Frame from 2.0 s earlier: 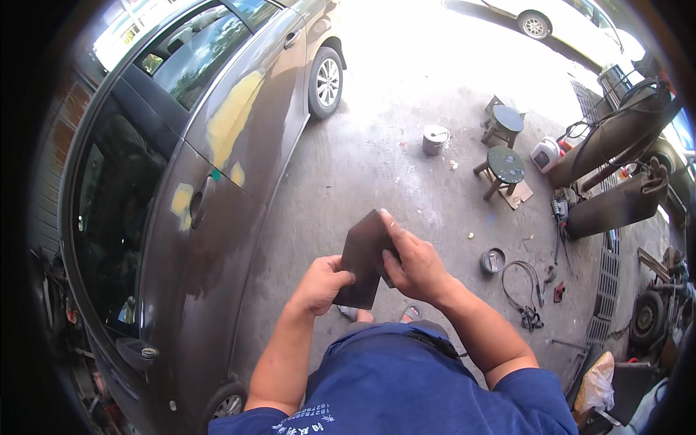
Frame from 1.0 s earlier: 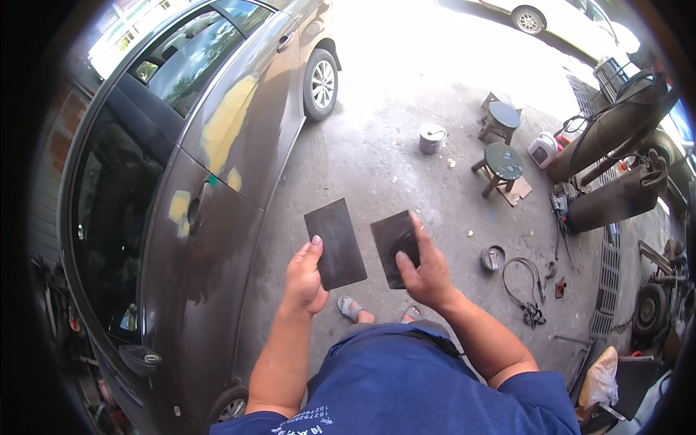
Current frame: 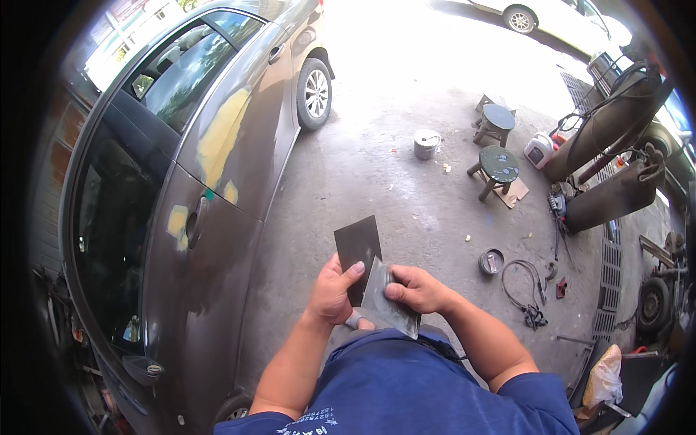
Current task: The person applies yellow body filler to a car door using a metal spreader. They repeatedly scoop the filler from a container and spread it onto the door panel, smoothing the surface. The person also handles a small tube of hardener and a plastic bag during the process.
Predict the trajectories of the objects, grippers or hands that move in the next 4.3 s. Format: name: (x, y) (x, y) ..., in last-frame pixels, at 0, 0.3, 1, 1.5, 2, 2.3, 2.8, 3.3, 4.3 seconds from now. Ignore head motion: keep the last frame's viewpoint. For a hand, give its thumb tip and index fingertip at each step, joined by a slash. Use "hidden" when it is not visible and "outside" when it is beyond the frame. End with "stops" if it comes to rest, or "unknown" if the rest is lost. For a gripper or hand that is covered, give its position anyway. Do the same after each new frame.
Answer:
dark metal spreader: (359, 254) (339, 247) (325, 255) (334, 235) (358, 209) (375, 187) (356, 166) (340, 187) (224, 235)
smudged metal spreader: (388, 299) (412, 266) (379, 251) (367, 227) (381, 177) (394, 145) (374, 132) (358, 154) (273, 187)
left hand: (359, 264)/(363, 248) (343, 255)/(341, 238) (318, 226)/(330, 244) (338, 207)/(342, 213) (356, 181)/(360, 188) (366, 165)/(368, 173) (345, 142)/(347, 141) (342, 161)/(346, 170) (207, 226)/(204, 222)
right hand: (387, 284)/(387, 282) (407, 257)/(418, 261) (375, 247)/(393, 240) (352, 223)/(368, 215) (377, 168)/(394, 166) (388, 134)/(403, 139) (369, 125)/(381, 130) (354, 150)/(366, 148) (267, 181)/(273, 181)

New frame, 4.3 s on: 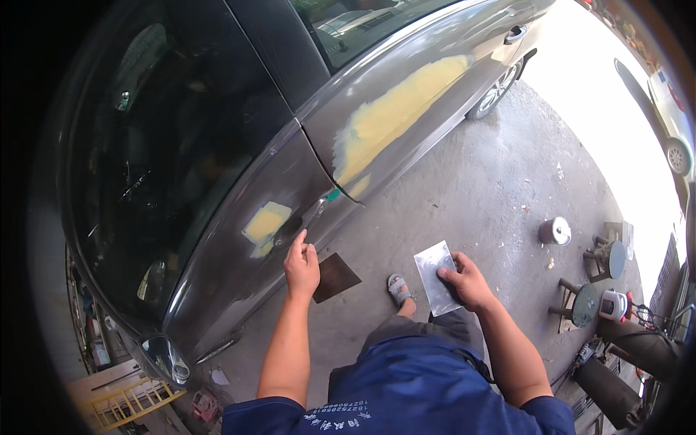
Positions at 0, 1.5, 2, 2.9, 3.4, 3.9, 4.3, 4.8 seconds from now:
dark metal spreader: (333, 277) (351, 331) (352, 332) (336, 301) (333, 326) stops
smudged metal spreader: (439, 278) (357, 208) (353, 209) (369, 273) (349, 198) (346, 200) (349, 201) (370, 227)
left hand: (311, 247)/(308, 233) (343, 301)/(337, 308) (344, 302)/(337, 310) (336, 272)/(338, 278) (330, 297)/(331, 300) (328, 306)/(329, 308) (328, 306)/(330, 308) (330, 299)/(332, 305)
right hand: (439, 270)/(440, 259) (358, 199)/(355, 203) (355, 200)/(349, 201) (366, 269)/(361, 261) (357, 212)/(352, 193) (352, 212)/(347, 193) (352, 213)/(347, 195) (370, 234)/(371, 220)

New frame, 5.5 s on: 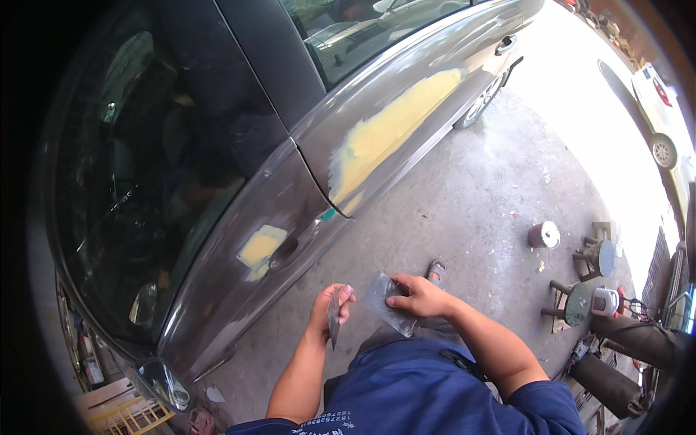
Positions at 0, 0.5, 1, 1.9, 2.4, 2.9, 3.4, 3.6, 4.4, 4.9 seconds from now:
dark metal spreader: (333, 318) (391, 327) (410, 354) hidden hidden hidden (417, 370) (399, 357) (415, 347) (494, 316)
smudged metal spreader: (390, 303) (429, 321) (444, 329) (354, 219) (346, 215) (347, 213) (373, 240) (395, 293) (453, 320) (540, 303)
left hand: (349, 289)/(351, 295) (409, 297)/(409, 298) (419, 324)/(420, 326) (413, 364)/(414, 367) (416, 363)/(419, 368) (417, 362)/(420, 368) (408, 353)/(411, 357) (394, 338)/(395, 336) (431, 319)/(433, 323) (511, 285)/(508, 278)
right hand: (390, 301)/(390, 285) (428, 322)/(431, 307) (446, 324)/(446, 304) (357, 221)/(356, 216) (347, 215)/(346, 209) (346, 214)/(345, 209) (374, 244)/(375, 237) (397, 293)/(399, 283) (461, 323)/(456, 301) (544, 305)/(543, 288)

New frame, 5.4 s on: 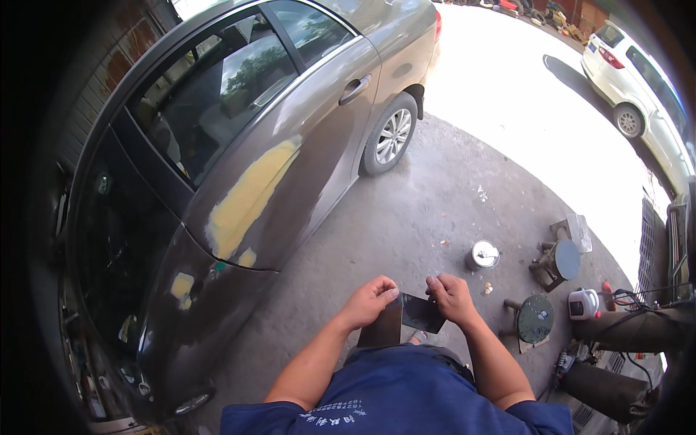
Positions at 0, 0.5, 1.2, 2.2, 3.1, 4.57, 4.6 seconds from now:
dark metal spreader: (383, 324) (383, 303) (364, 302) (371, 256) (375, 252) (383, 253) (387, 256)
smudged metal spreader: (422, 313) (413, 297) (440, 265) (400, 286) (417, 294) (410, 279) (412, 282)
left hand: (396, 290)/(397, 292) (393, 268)/(393, 272) (374, 265)/(373, 280) (377, 260)/(374, 247) (378, 258)/(378, 245) (386, 259)/(384, 245) (389, 262)/(387, 247)
right hand: (428, 281)/(433, 290) (406, 293)/(410, 273) (443, 254)/(446, 240) (400, 285)/(402, 261) (408, 288)/(402, 274) (403, 287)/(401, 269) (400, 290)/(399, 275)

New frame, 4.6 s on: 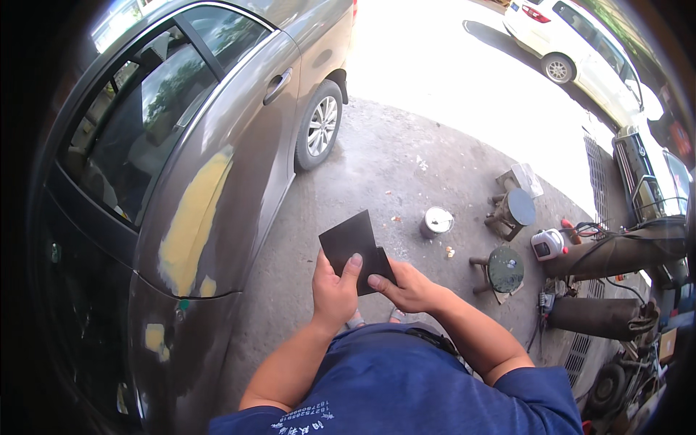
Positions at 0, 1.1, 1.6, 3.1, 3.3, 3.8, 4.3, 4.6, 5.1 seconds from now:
dark metal spreader: (351, 249) (349, 245) (347, 265) (315, 267) (301, 262) (295, 253) (296, 257) (321, 263) (312, 268)
smudged metal spreader: (383, 269) (366, 290) (395, 229) (345, 279) (368, 268) (329, 284) (396, 246) (366, 246) (365, 248)
left hand: (355, 255)/(348, 240) (355, 250)/(351, 236) (350, 264)/(351, 249) (287, 248)/(333, 246) (274, 244)/(305, 232) (283, 248)/(288, 223) (277, 253)/(297, 219) (304, 268)/(320, 220) (294, 272)/(310, 225)
right hand: (374, 279)/(368, 265) (372, 278)/(379, 273) (412, 218)/(412, 224) (355, 307)/(352, 264) (373, 294)/(365, 260) (357, 308)/(338, 277) (406, 260)/(399, 228) (365, 258)/(367, 263) (366, 254)/(363, 263)

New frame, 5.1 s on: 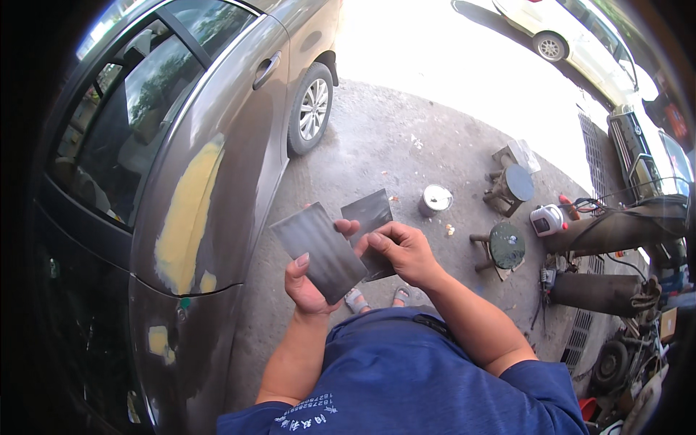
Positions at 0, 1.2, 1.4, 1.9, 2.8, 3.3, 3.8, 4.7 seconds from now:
dark metal spreader: (319, 252) (324, 229) (330, 238) (313, 245) (352, 278) (365, 247) (414, 225) (403, 128)
smudged metal spreader: (372, 228) (344, 291) (362, 227) (372, 230) (386, 224) (406, 242) (488, 249) (438, 163)
left hand: (301, 258)/(313, 206) (308, 224)/(334, 221) (321, 226)/(312, 209) (295, 234)/(325, 220) (333, 257)/(368, 266) (343, 228)/(374, 239) (413, 219)/(419, 227) (404, 122)/(407, 111)
right hand: (374, 234)/(370, 244) (344, 285)/(330, 267) (358, 231)/(349, 214) (374, 225)/(365, 204) (392, 245)/(387, 238) (402, 255)/(408, 254) (484, 252)/(501, 228) (441, 181)/(446, 156)

